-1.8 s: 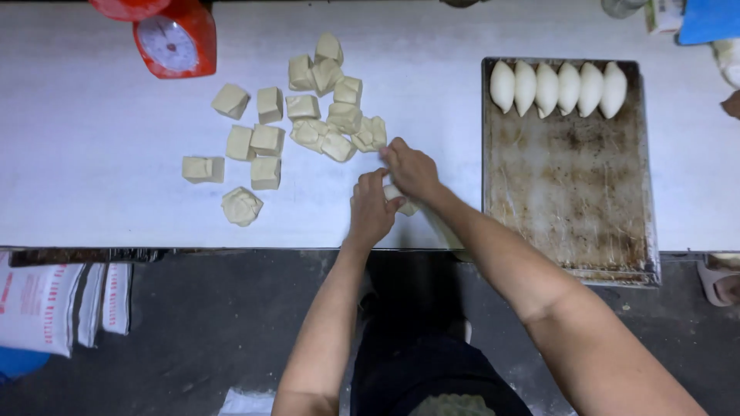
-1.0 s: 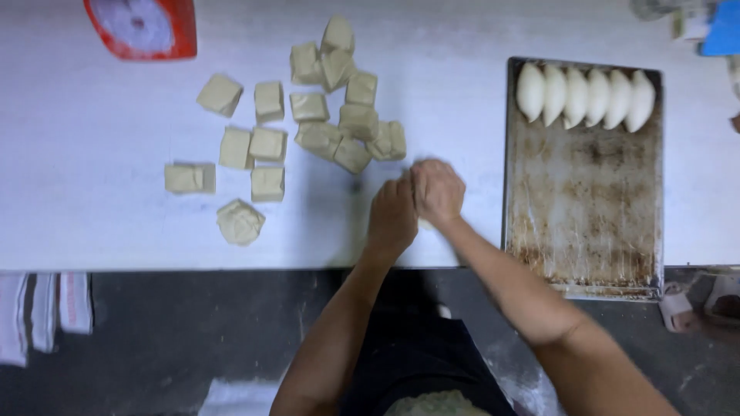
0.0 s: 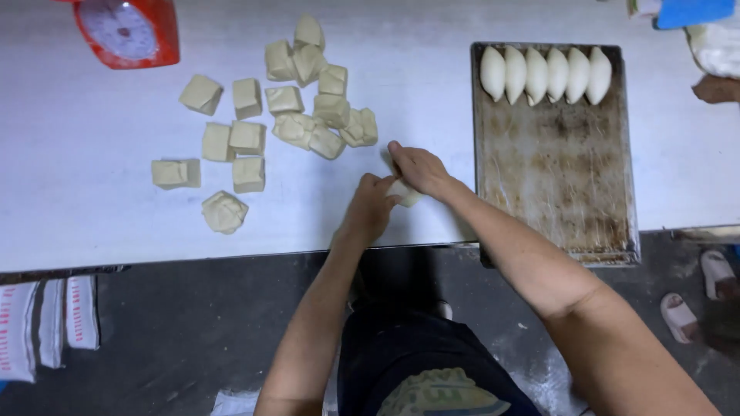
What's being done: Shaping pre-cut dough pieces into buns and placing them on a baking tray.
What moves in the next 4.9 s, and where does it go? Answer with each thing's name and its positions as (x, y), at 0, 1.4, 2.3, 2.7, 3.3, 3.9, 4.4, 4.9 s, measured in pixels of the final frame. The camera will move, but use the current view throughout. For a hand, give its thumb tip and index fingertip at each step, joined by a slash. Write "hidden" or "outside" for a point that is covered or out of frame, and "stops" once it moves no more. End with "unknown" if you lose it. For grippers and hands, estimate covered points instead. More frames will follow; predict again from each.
pale dough piece: (404, 192) (425, 199) (435, 183) (413, 199) (420, 203) hidden hidden (444, 197)
left hand: (400, 195)/(391, 178) (401, 199)/(402, 166) (396, 195)/(398, 161) (403, 197)/(398, 165) (406, 203)/(404, 173) (432, 203)/(425, 178) (424, 167)/(419, 169) (372, 164)/(366, 154)
right hand: (389, 145)/(396, 173) (404, 156)/(403, 179) (406, 158)/(410, 170) (395, 160)/(403, 175) (405, 169)/(408, 182) (423, 196)/(413, 175) (428, 158)/(418, 145) (422, 216)/(405, 193)

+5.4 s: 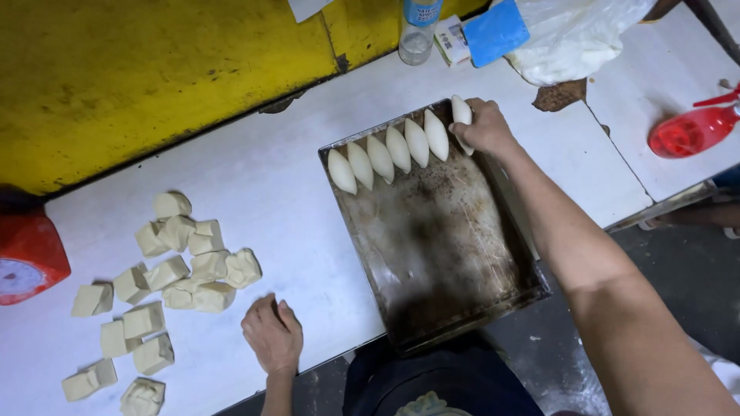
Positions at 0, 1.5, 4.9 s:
pale dough piece: (461, 120) (445, 140) (445, 140)
pale dough piece: (242, 268) (257, 329) (296, 302)
left hand: (280, 305)/(271, 296) (232, 334)/(246, 316) unknown
right hand: (449, 129)/(464, 106) (234, 345)/(239, 312) (294, 316)/(289, 298)

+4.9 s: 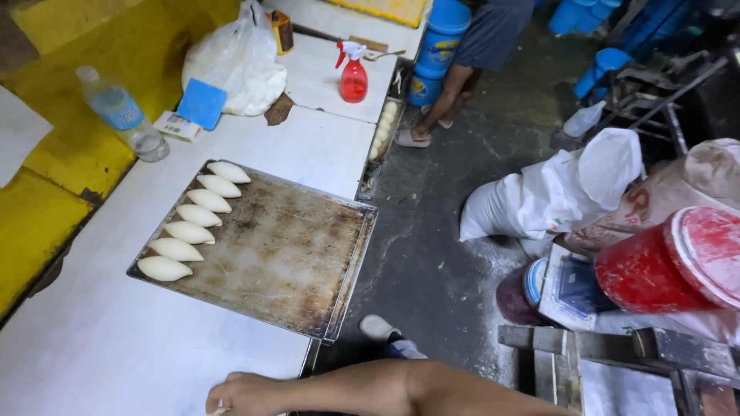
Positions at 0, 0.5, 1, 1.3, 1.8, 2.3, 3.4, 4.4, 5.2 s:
pale dough piece: (220, 410) outside outside outside outside outside outside outside outside
right hand: outside/(207, 412) (230, 414)/(215, 385) outside outside (196, 415)/outside outside outside outside outside

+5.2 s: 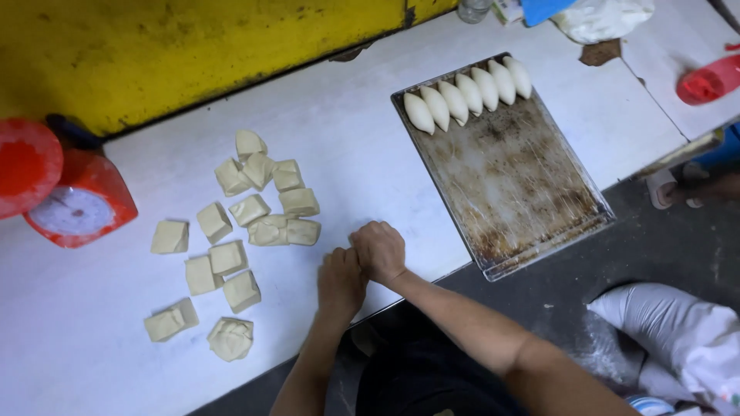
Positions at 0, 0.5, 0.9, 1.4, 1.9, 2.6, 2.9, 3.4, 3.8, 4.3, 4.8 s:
pale dough piece: (372, 279) (379, 281) hidden hidden hidden hidden (402, 293) hidden hidden hidden (414, 241)
left hand: (364, 277)/(356, 264) (372, 277)/(355, 251) (365, 273)/(349, 241) (369, 271)/(356, 241) (373, 272)/(358, 246) (374, 281)/(364, 260) (389, 289)/(380, 266) (399, 250)/(383, 225) (379, 223)/(375, 219) (381, 239)/(377, 226) (350, 261)/(346, 246)
right hand: (352, 233)/(364, 250) (342, 244)/(357, 258) (344, 237)/(359, 242) (350, 238)/(365, 245) (351, 240)/(366, 246) (365, 267)/(359, 246) (396, 283)/(383, 269) (383, 260)/(373, 230) (376, 223)/(368, 204) (380, 240)/(369, 221) (414, 250)/(411, 224)

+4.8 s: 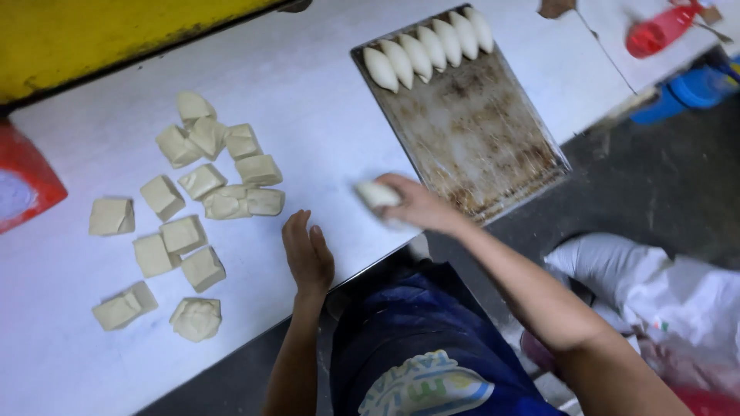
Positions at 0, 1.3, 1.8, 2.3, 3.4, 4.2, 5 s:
pale dough piece: (378, 196) (403, 113) stops
pale dough piece: (259, 171) (259, 171) (238, 186) (221, 177) (293, 219) (339, 215) (327, 218)
left hand: (315, 224)/(309, 210) (291, 227)/(292, 219) (282, 228)/(260, 207) (281, 233)/(264, 211) (255, 206)/(284, 213) (339, 252)/(305, 238) (312, 207)/(303, 201)
right hand: (380, 209)/(375, 182) (300, 179)/(300, 159) (258, 179)/(261, 169) (216, 194)/(203, 168) (295, 217)/(294, 217) (372, 206)/(364, 193) (327, 201)/(321, 189)

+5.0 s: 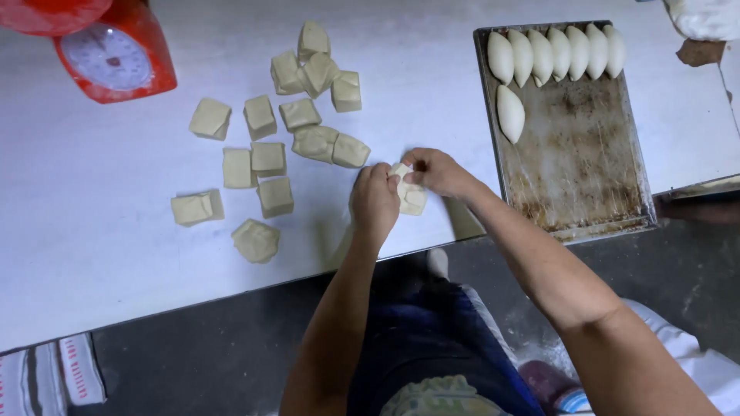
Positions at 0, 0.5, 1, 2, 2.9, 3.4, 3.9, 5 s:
pale dough piece: (407, 191) (415, 195) (408, 191) (408, 191) (420, 193) hidden hidden (423, 212)
left hand: (397, 175)/(390, 166) (408, 179)/(400, 173) (399, 191)/(395, 170) (399, 192)/(392, 169) (419, 194)/(404, 169) (422, 197)/(406, 165) (415, 196)/(407, 164) (420, 216)/(413, 186)
right hand: (410, 174)/(407, 161) (414, 150)/(409, 171) (384, 155)/(399, 166) (394, 146)/(401, 157) (400, 146)/(407, 171) (403, 155)/(410, 168) (409, 159)/(414, 168) (417, 192)/(413, 177)

